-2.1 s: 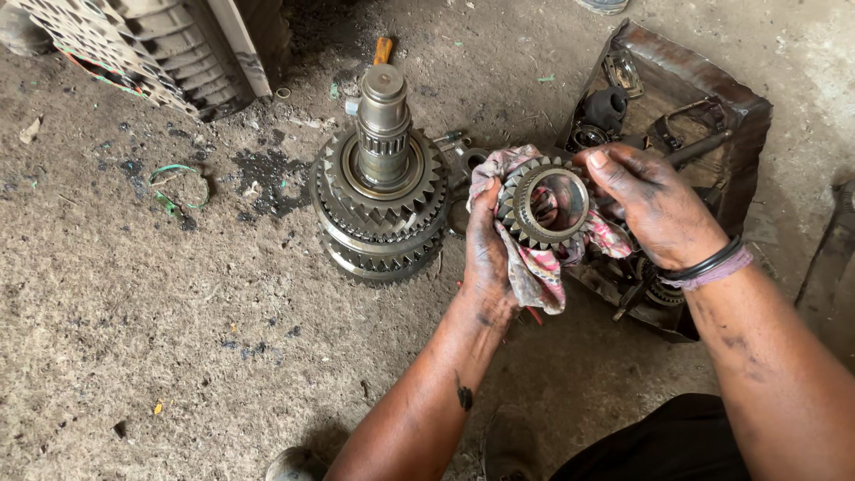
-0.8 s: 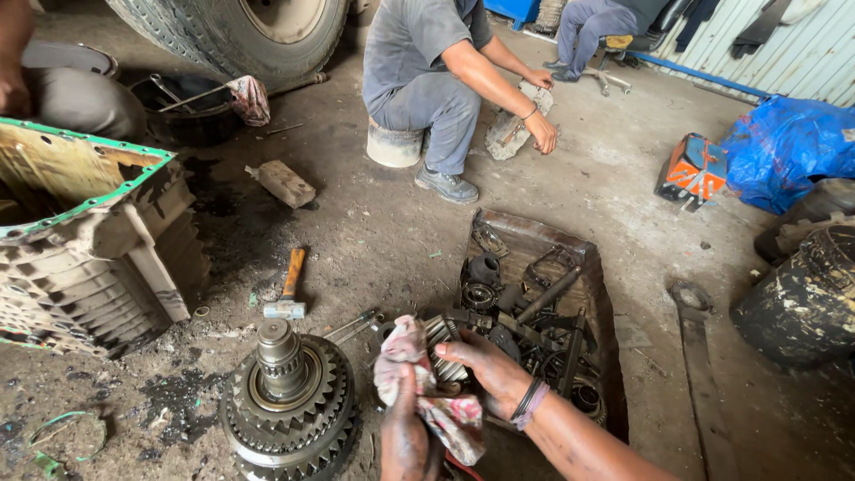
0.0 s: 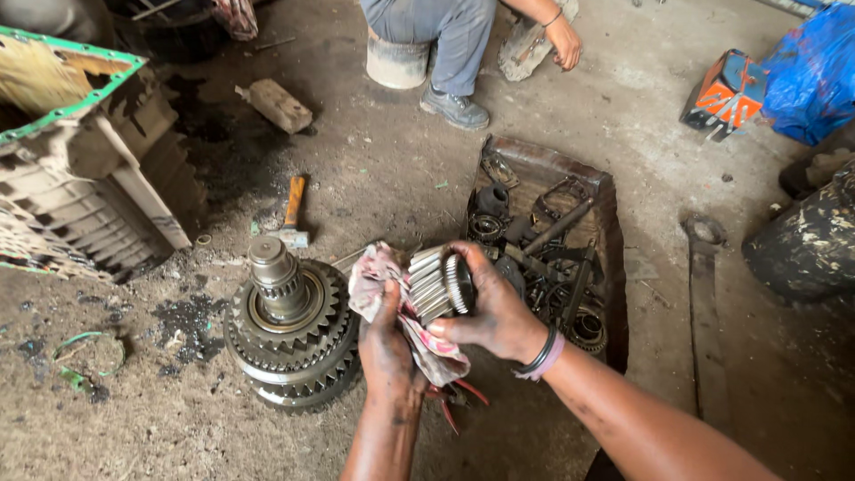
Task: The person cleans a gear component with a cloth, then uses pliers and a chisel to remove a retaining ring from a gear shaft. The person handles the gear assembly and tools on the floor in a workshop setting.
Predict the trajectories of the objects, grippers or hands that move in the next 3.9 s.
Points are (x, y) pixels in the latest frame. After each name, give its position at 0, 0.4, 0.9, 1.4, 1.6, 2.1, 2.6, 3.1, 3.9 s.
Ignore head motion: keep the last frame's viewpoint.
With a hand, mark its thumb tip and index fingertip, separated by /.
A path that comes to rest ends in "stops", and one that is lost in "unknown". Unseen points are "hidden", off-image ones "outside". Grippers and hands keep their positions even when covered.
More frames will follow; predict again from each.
small steel gear: (440, 283) (461, 272) (508, 228) (560, 198) (560, 199) (554, 197) (547, 200) (545, 199) (539, 196)
pink and white rag: (398, 310) (405, 309) (409, 311) (356, 286) (357, 282) (352, 267) (365, 266) stops
left hand: (390, 283)/(399, 263) (384, 281)/(398, 259) (385, 286)/(390, 264) (378, 286)/(360, 260) (380, 286)/(349, 251) (378, 285)/(356, 255) (387, 289)/(363, 260) (398, 286)/(370, 255) (394, 282)/(369, 251)
right hand: (435, 327)/(435, 255) (473, 297)/(450, 243) (538, 201)/(485, 230) (599, 174)/(541, 195) (597, 176)/(541, 196) (593, 176)/(538, 195) (581, 177)/(534, 197) (572, 174)/(534, 198) (555, 178)/(527, 196)

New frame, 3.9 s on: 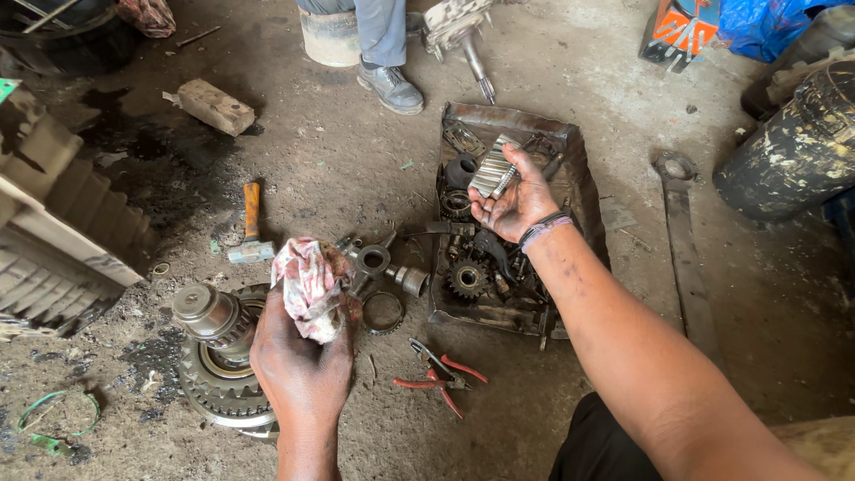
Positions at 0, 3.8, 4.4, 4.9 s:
pink and white rag: (309, 286) hidden (228, 370) (423, 219)

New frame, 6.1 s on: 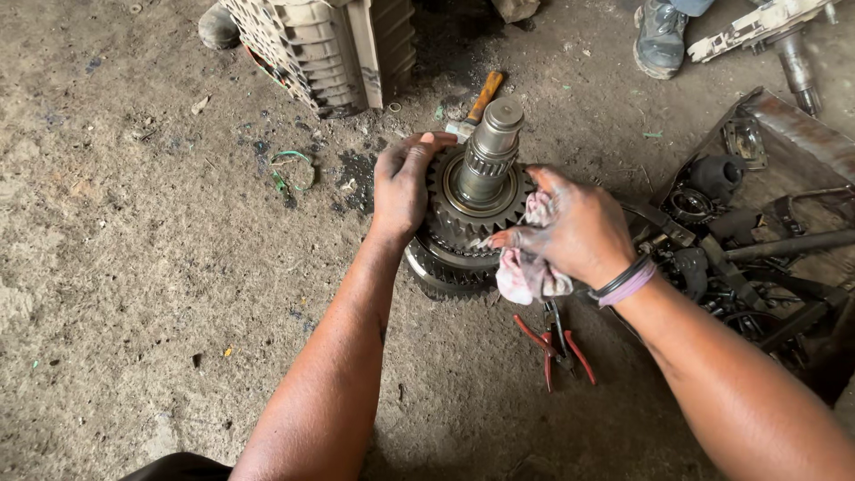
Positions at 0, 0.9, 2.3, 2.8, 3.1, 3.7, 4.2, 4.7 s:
pink and white rag: (532, 261) (562, 233) (502, 332) (510, 333) (504, 325) (528, 315) (512, 293) (526, 285)
gear shaft assembly: (470, 207) (477, 210) (463, 228) (490, 259) (442, 231) (482, 262) (435, 246) (438, 222)
left hand: (427, 139)/(449, 142) (413, 143)/(416, 147) (537, 143)/(526, 146) (567, 172)/(567, 172) unknown
right hand: (495, 243)/(534, 166) (539, 203)/(560, 163) (480, 309)/(526, 251) (486, 313)/(506, 297) (481, 304)/(517, 275) (506, 297)/(506, 258) (492, 272)/(497, 212) (511, 265)/(508, 224)

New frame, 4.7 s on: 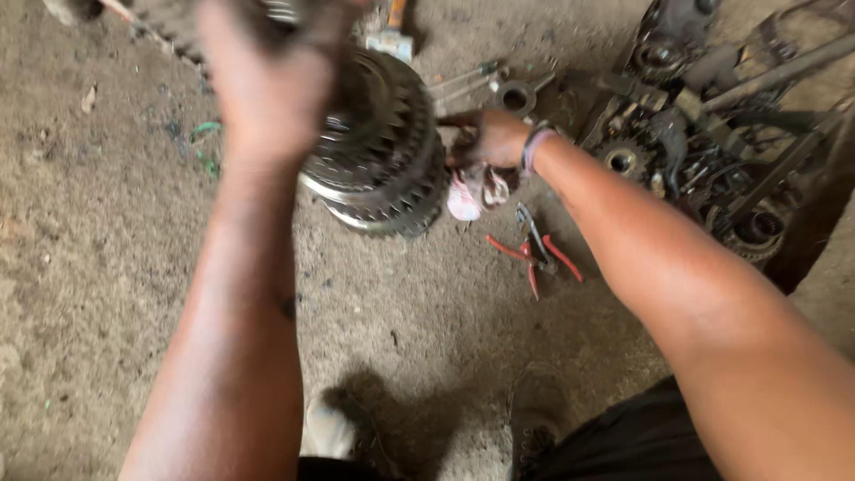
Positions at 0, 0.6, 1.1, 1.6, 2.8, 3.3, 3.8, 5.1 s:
pink and white rag: (474, 184) (468, 65) outside (284, 40) (381, 75) (268, 3) outside (474, 323)
gear shaft assembly: (371, 140) (361, 158) (375, 181) (397, 149) stops
pliers with one red and one bare handle: (526, 249) (526, 249) (526, 249) (526, 249) (526, 249) (526, 249) (541, 239) (408, 171)
right hand: (450, 168)/(439, 121) (468, 8)/outside outside outside outside (537, 155)/(544, 168) (539, 248)/(539, 242) (582, 115)/(550, 30)

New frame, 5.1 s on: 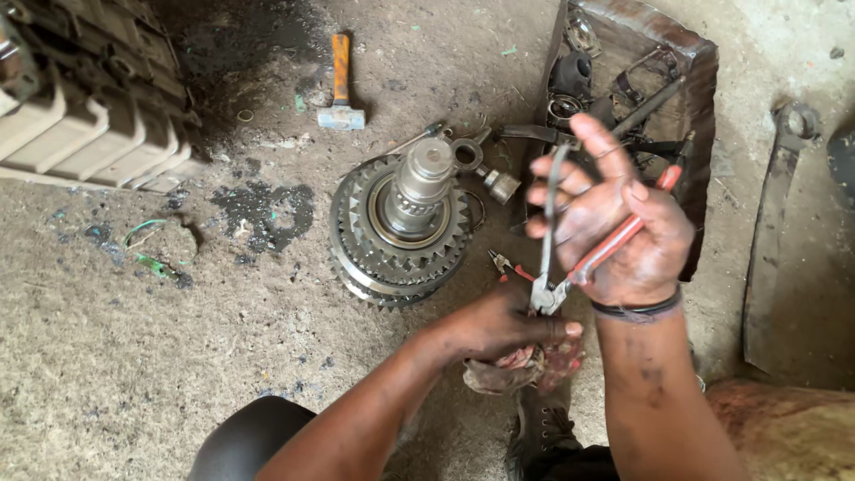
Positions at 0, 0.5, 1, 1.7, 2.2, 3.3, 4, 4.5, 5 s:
pink and white rag: (521, 366) (497, 393) (484, 383) (480, 384) (479, 387) (482, 375) (399, 390) (383, 358) (432, 348)
pliers with one red and one bare handle: (574, 254) (593, 194) (491, 200) (506, 189) (500, 189) (475, 224) (520, 218) (474, 235) (509, 226)
left hand: (574, 331)/(560, 328) (535, 365)/(513, 356) (507, 365)/(504, 355) (514, 363)/(500, 351) (507, 366)/(506, 362) (500, 354)/(499, 342) (437, 370)/(420, 360) (418, 345)/(404, 318) (457, 347)/(450, 337)
right hand: (643, 190)/(582, 129) (646, 145)/(685, 95) (539, 119)/(614, 79) (555, 98)/(626, 81) (548, 92)/(609, 74) (521, 147)/(621, 106) (510, 160)/(536, 164) (523, 139)/(571, 103) (475, 128)/(514, 121)

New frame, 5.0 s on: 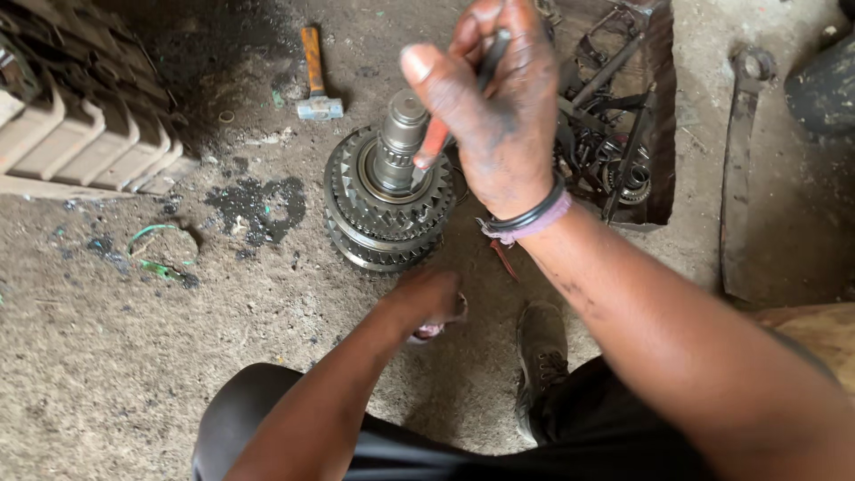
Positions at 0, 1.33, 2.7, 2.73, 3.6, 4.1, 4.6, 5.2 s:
pink and white rag: (436, 321) (454, 321) stops
pliers with one red and one bare handle: (448, 118) (478, 89) hidden hidden hidden hidden hidden hidden
left hand: (458, 313)/(451, 306) (378, 138)/(362, 94) (599, 59)/(567, 41) unknown
right hand: (421, 58)/(462, 52) (404, 133)/(451, 74) (409, 151)/(446, 108) (409, 151)/(445, 108) (410, 154)/(440, 93) (417, 155)/(441, 106) (420, 155)/(441, 103) (439, 125)/(451, 89)

